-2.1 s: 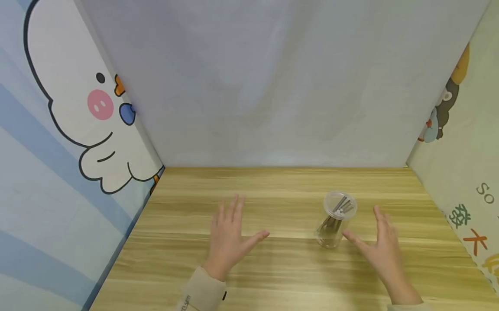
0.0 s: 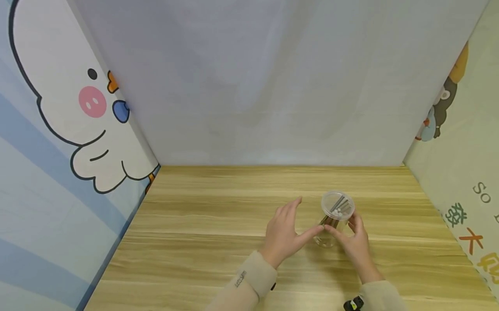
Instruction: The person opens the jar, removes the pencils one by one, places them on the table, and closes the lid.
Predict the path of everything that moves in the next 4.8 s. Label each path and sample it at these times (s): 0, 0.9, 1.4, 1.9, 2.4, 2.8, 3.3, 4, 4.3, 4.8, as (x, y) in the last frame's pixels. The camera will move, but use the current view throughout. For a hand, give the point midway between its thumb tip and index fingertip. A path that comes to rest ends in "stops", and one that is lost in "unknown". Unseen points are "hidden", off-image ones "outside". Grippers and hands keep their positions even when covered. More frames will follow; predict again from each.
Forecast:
left hand: (304, 208) (321, 202) (328, 201) (330, 201) stops

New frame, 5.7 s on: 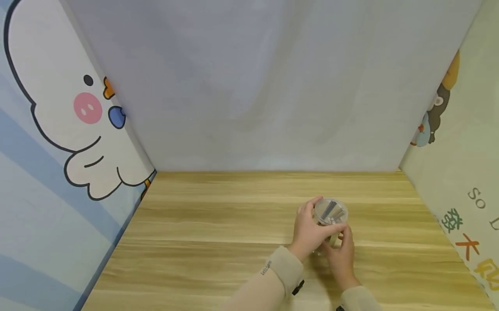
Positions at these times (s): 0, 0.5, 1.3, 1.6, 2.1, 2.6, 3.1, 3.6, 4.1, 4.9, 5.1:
clear round plastic lid: (331, 212) (330, 211) (319, 199) (307, 196) (285, 198) (261, 200) (246, 203) (233, 210) (222, 219) (208, 232) (206, 232)
left hand: (326, 205) (325, 203) (314, 194) (303, 191) (283, 194) (261, 195) (246, 198) (234, 205) (224, 214) (208, 226) (206, 228)

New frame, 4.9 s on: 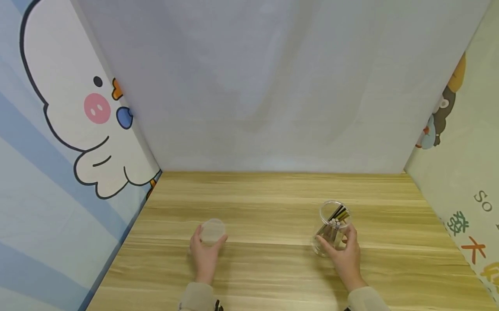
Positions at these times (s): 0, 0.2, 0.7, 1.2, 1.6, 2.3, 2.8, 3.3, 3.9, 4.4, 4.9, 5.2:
clear round plastic lid: (213, 232) (212, 231) (210, 233) (207, 234) (204, 234) stops
left hand: (212, 226) (211, 227) (209, 228) (205, 231) (203, 233) (200, 231) (207, 214) (224, 202) (247, 192) (262, 187) (278, 188) (289, 193)

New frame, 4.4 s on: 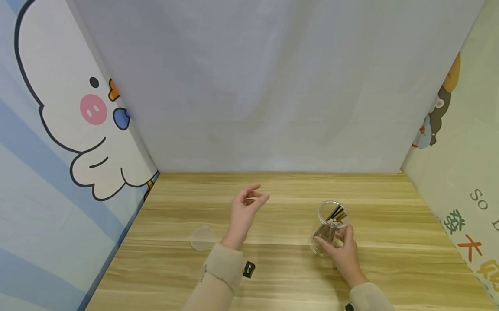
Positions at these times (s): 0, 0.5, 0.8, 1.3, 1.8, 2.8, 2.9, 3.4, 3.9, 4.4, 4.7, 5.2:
left hand: (261, 188) (277, 188) (287, 193) (307, 205) (321, 212) (327, 213) (328, 214) (328, 217) (326, 218) (324, 218) (324, 215) (325, 210)

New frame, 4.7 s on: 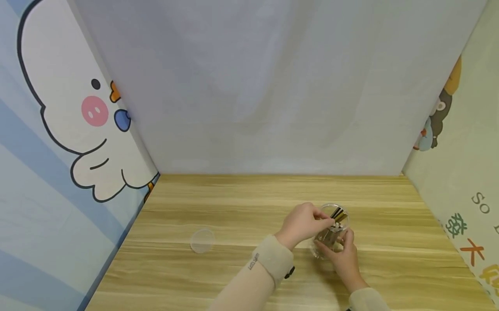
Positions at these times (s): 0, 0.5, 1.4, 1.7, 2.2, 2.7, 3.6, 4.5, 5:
red pencil: hidden hidden (328, 222) (326, 217) (321, 203) (314, 190) (301, 220) (303, 247) (300, 255)
left hand: (324, 218) (326, 212) (326, 198) (324, 194) (316, 175) (303, 155) (299, 178) (301, 205) (297, 212)

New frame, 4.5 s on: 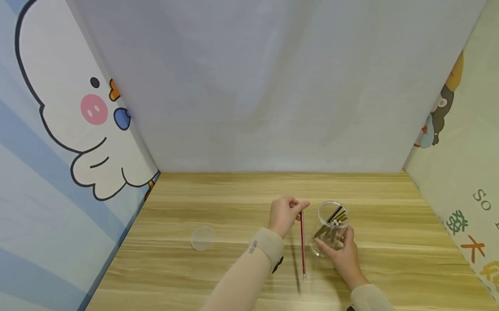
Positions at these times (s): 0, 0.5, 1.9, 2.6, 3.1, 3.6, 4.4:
red pencil: (302, 244) (300, 252) (300, 259) stops
left hand: (301, 202) (297, 210) (296, 222) (295, 223) (294, 217) (301, 214) (313, 205)

